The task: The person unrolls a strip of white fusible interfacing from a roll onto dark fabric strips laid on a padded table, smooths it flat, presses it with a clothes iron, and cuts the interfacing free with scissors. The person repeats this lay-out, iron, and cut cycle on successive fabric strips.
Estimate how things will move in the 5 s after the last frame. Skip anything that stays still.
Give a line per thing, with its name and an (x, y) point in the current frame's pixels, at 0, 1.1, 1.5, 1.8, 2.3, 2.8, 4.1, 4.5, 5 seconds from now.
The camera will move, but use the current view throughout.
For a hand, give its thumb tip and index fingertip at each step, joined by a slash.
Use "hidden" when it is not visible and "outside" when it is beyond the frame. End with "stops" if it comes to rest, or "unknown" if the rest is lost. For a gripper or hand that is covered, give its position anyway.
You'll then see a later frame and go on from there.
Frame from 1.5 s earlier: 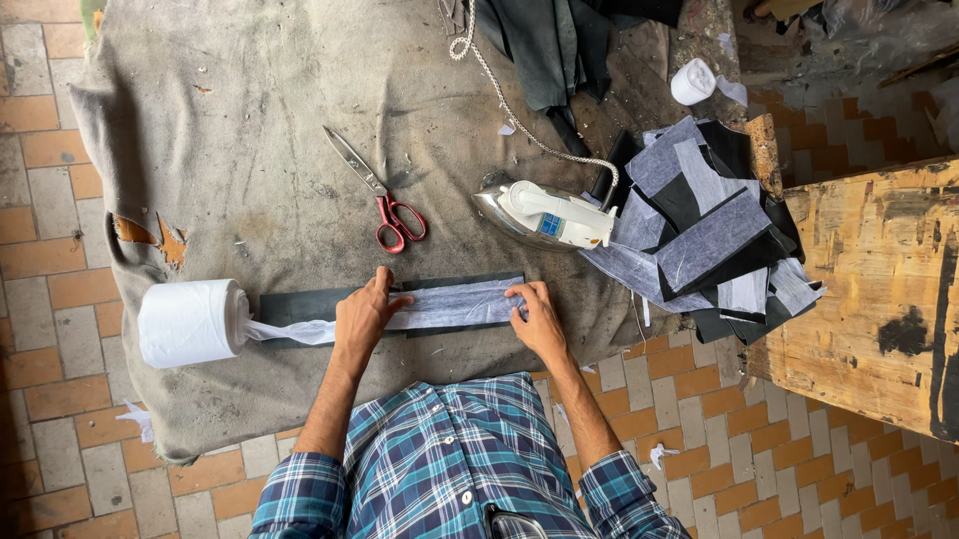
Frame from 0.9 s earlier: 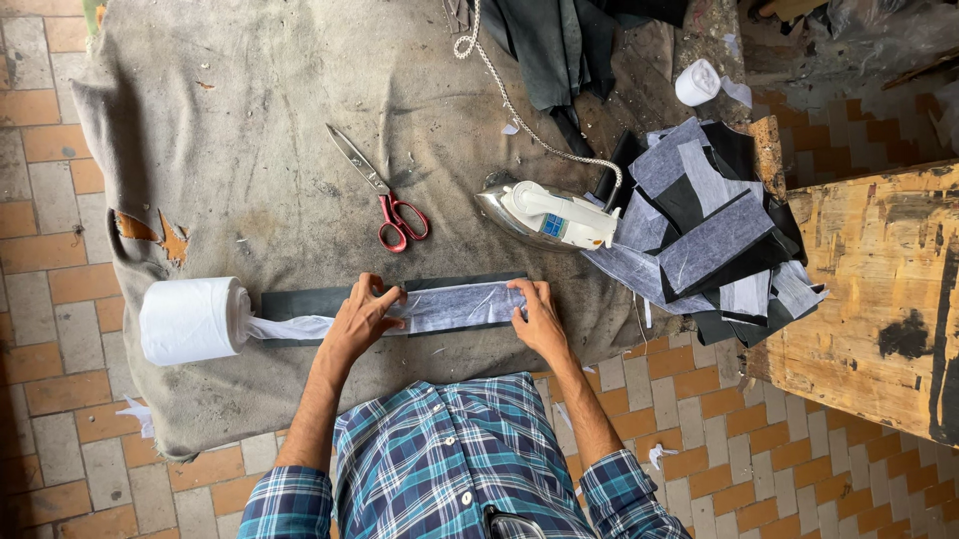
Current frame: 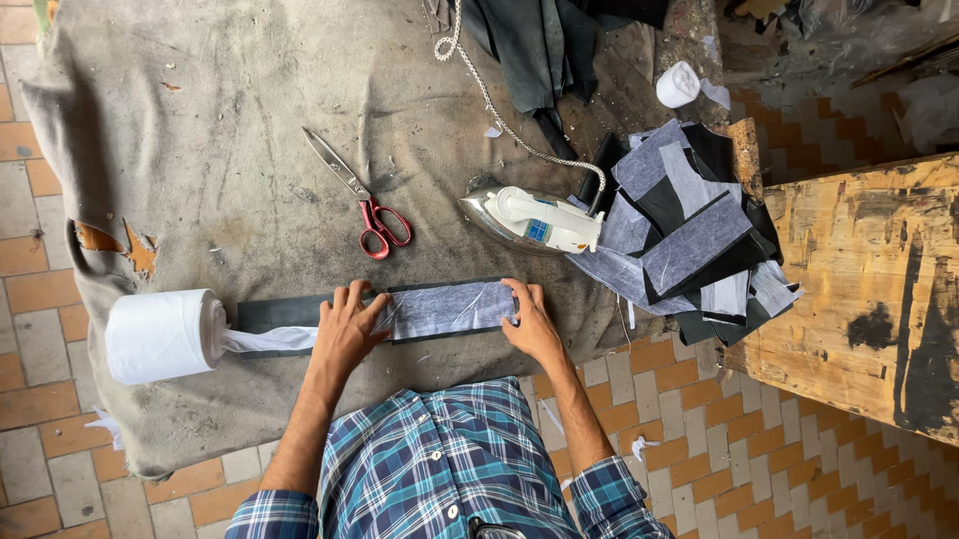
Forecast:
white clothes iron: (533, 220) (533, 220) (525, 213) (540, 249) (527, 309) (573, 321) (520, 309) (526, 311) (540, 299)
left hand: (387, 336)/(387, 296) (451, 342)/(474, 314) (448, 328)/(475, 302) (460, 311)/(484, 293) (455, 312)/(463, 288) (450, 324)/(459, 308) (383, 347)/(379, 312) (383, 354)/(380, 321) (382, 341)/(378, 306)
right hand: (502, 322)/(503, 281) (504, 312)/(512, 289) (495, 212)/(535, 175) (519, 248)/(549, 205) (505, 308)/(534, 272) (552, 323)/(576, 287) (505, 330)/(513, 295) (500, 335)/(520, 310) (533, 310)/(553, 277)

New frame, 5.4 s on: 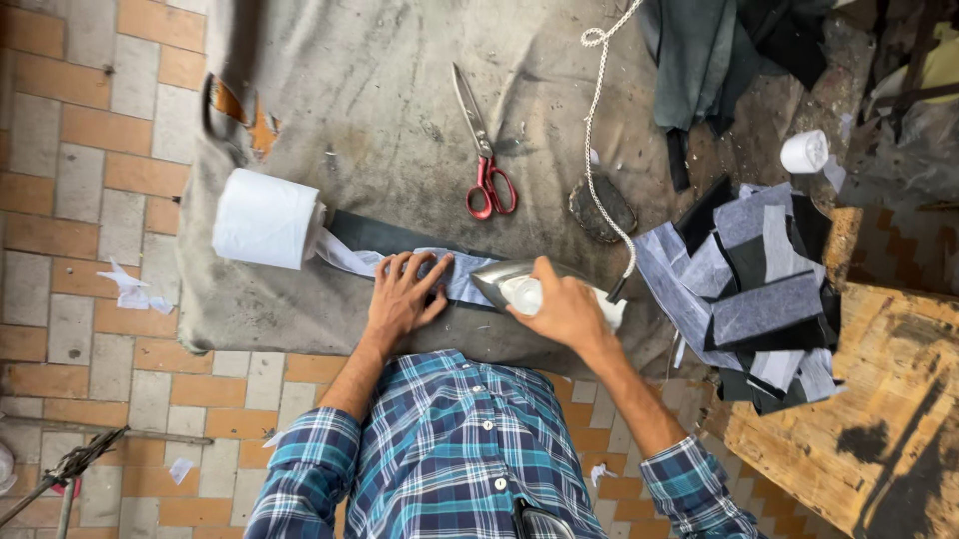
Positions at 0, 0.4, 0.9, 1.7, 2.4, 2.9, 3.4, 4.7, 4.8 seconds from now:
white clothes iron: (539, 295) (520, 293) (529, 301) (545, 290) (495, 319) (488, 316) (483, 315) (622, 216) (622, 216)
dark fabric strip: (456, 271) (456, 271) (456, 271) (456, 271) (456, 271) (456, 271) (456, 271) (451, 280) (470, 290)
white interfacing strip: (458, 275) (458, 275) (458, 275) (458, 275) (458, 275) (458, 275) (458, 275) (450, 283) (469, 293)
left hand: (441, 291)/(449, 255) (426, 298)/(432, 260) (426, 314)/(435, 278) (418, 283)/(426, 247) (429, 291)/(435, 257) (424, 302)/(432, 268) (405, 285)/(414, 251) (419, 282)/(417, 250) (426, 282)/(425, 251)
right hand: (511, 307)/(537, 276) (504, 321)/(518, 283) (507, 338)/(521, 303) (517, 300)/(552, 280) (489, 302)/(499, 332) (483, 313)/(489, 332) (468, 303)/(480, 326) (522, 316)/(540, 291) (534, 326)/(551, 308)

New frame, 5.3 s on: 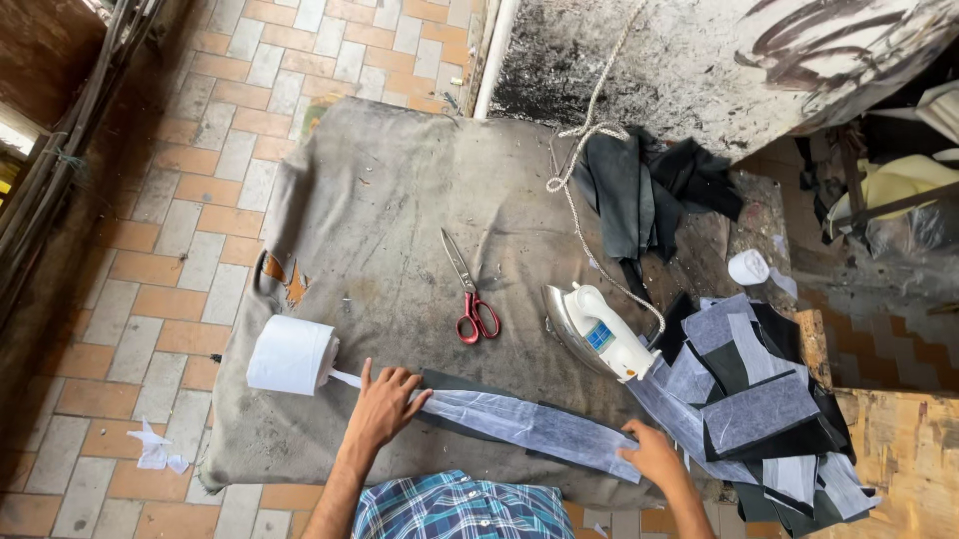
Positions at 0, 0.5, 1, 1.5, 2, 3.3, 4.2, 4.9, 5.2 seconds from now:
red-handled scissors: (468, 286) (468, 286) (468, 286) (468, 286) (468, 286) (468, 286) (468, 286) (470, 290) (436, 339)
dark fabric strip: (524, 424) (531, 421) (530, 422) (546, 415) stops
white interfacing strip: (521, 424) (527, 422) (524, 425) (532, 419) (534, 415) (543, 418) (545, 418) (554, 418) (555, 421)
left hand: (427, 393)/(418, 379) (415, 398)/(416, 371) (432, 407)/(444, 383) (428, 413)/(419, 395) (402, 394)/(381, 381) (426, 418)/(437, 381) (393, 407)/(411, 380) (430, 396)/(425, 386) (425, 403)/(421, 394)
right hand: (615, 453)/(625, 429) (557, 444)/(578, 414) (529, 445)/(560, 408) (527, 444)/(565, 405) (532, 446)/(567, 405) (567, 464)/(570, 433) (562, 451)/(557, 422) (461, 327)/(483, 314) (461, 381)/(448, 377)

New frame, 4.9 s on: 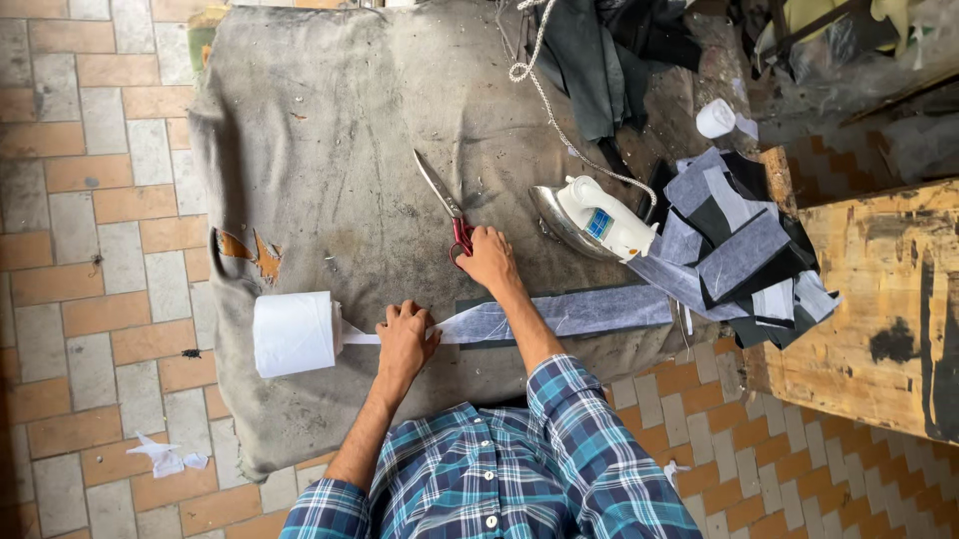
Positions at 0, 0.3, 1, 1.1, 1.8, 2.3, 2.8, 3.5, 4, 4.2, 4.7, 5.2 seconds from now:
red-handled scissors: (456, 214) (446, 277) (470, 391) (464, 382) (465, 330) (457, 248) stops
left hand: (440, 330)/(432, 322) (438, 337)/(430, 330) (431, 336)/(424, 332) (432, 337)/(424, 331) (401, 353)/(410, 319) (464, 335)/(461, 296) (461, 331)/(449, 322) (443, 320)/(431, 319) (439, 319)/(427, 324) (439, 320)/(430, 322) (438, 323)/(429, 318) (432, 354)/(439, 331)
right hand: (452, 254)/(469, 235) (475, 308)/(459, 308) (488, 427)/(468, 437) (476, 410)/(456, 419) (459, 374)/(477, 384) (513, 296)/(506, 278) (563, 347)/(579, 318) (564, 336)/(583, 313) (564, 337)/(584, 311) (565, 337)/(585, 311) (549, 340)/(588, 313) (562, 350)/(594, 324)

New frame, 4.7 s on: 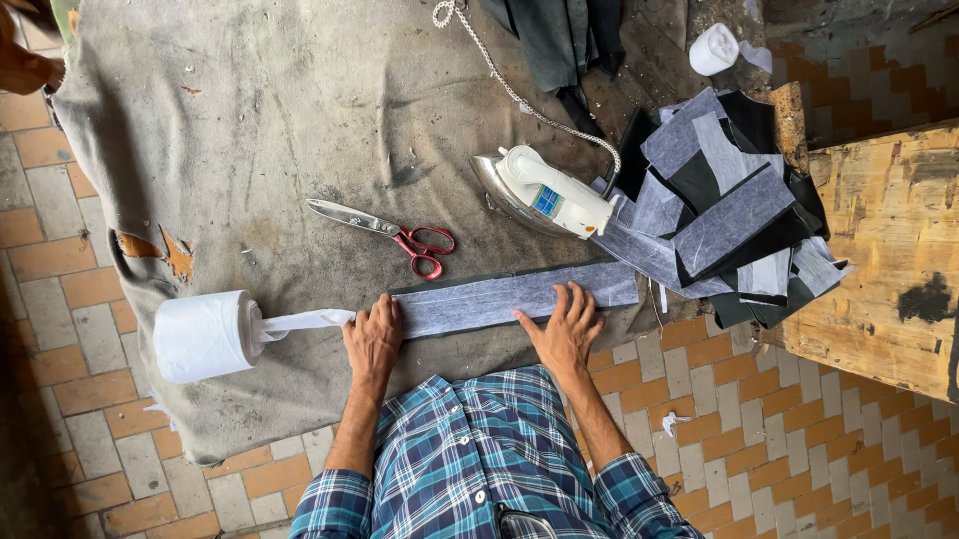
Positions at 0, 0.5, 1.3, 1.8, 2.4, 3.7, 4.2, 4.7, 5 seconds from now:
white clothes iron: (542, 195) (542, 195) (542, 195) (540, 205) (504, 306) (517, 313) (526, 305) (547, 295) (487, 292)
red-handled scissors: (391, 231) (391, 231) (391, 231) (391, 231) (391, 231) (396, 233) (384, 209) stops
left hand: (395, 301)/(387, 296) (391, 333)/(396, 310) (405, 343)/(394, 304) (407, 327)/(396, 287) (407, 333)/(396, 294) (418, 342)/(408, 301) (418, 331)/(407, 292) (419, 321)/(408, 281) (425, 317)/(408, 276)
right hand: (516, 314)/(560, 284) (531, 324)/(566, 296) (541, 309)/(577, 281) (523, 210)/(546, 193) (500, 339)/(525, 312) (444, 277)/(442, 227) (514, 341)/(529, 299) (546, 311)/(549, 282) (483, 309)/(502, 283)

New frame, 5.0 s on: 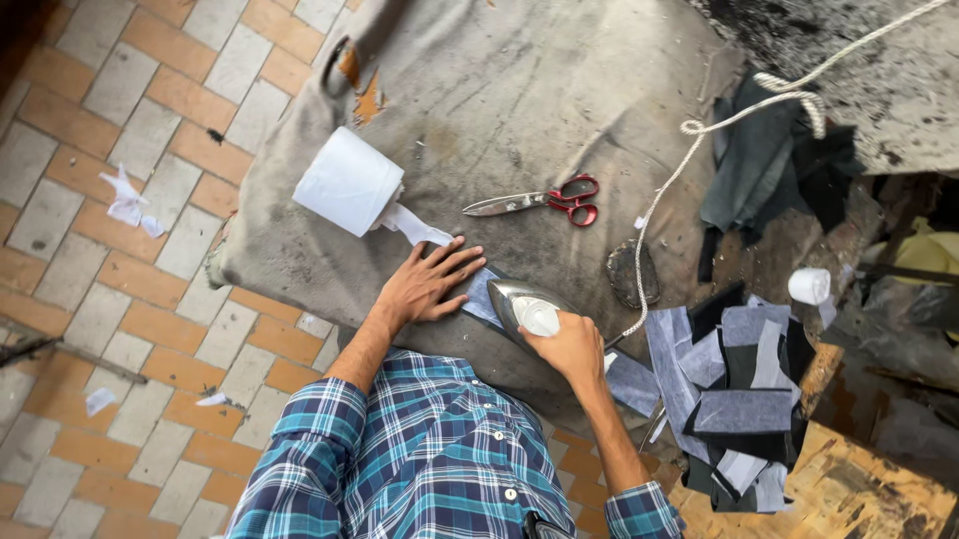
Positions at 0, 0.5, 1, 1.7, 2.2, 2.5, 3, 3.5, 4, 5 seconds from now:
white clothes iron: (539, 320) (539, 325) (536, 324) (521, 342) (492, 349) (489, 353) (483, 349) (492, 344) (632, 282) (629, 280)
dark fabric strip: (548, 332) (548, 332) (548, 332) (548, 332) (548, 332) (548, 332) (548, 332) (548, 332) (548, 332) (503, 317)
white interfacing strip: (548, 332) (548, 332) (548, 332) (548, 332) (548, 332) (548, 332) (548, 332) (548, 332) (548, 332) (504, 317)
left hand: (467, 299)/(482, 258) (467, 313)/(478, 282) (465, 313)/(476, 277) (467, 303)/(474, 269) (449, 295)/(473, 277) (444, 310)/(478, 298) (437, 305)/(466, 288) (427, 269)/(459, 256) (443, 273)/(470, 247) (412, 260)/(404, 248)
right hand: (523, 330)/(548, 322) (529, 343)/(545, 343) (527, 339)/(541, 338) (519, 325)/(527, 348) (490, 333)/(493, 358) (484, 340)/(486, 358) (474, 339)/(478, 360) (494, 341)/(491, 360) (617, 280)/(641, 272) (584, 355)/(592, 352)

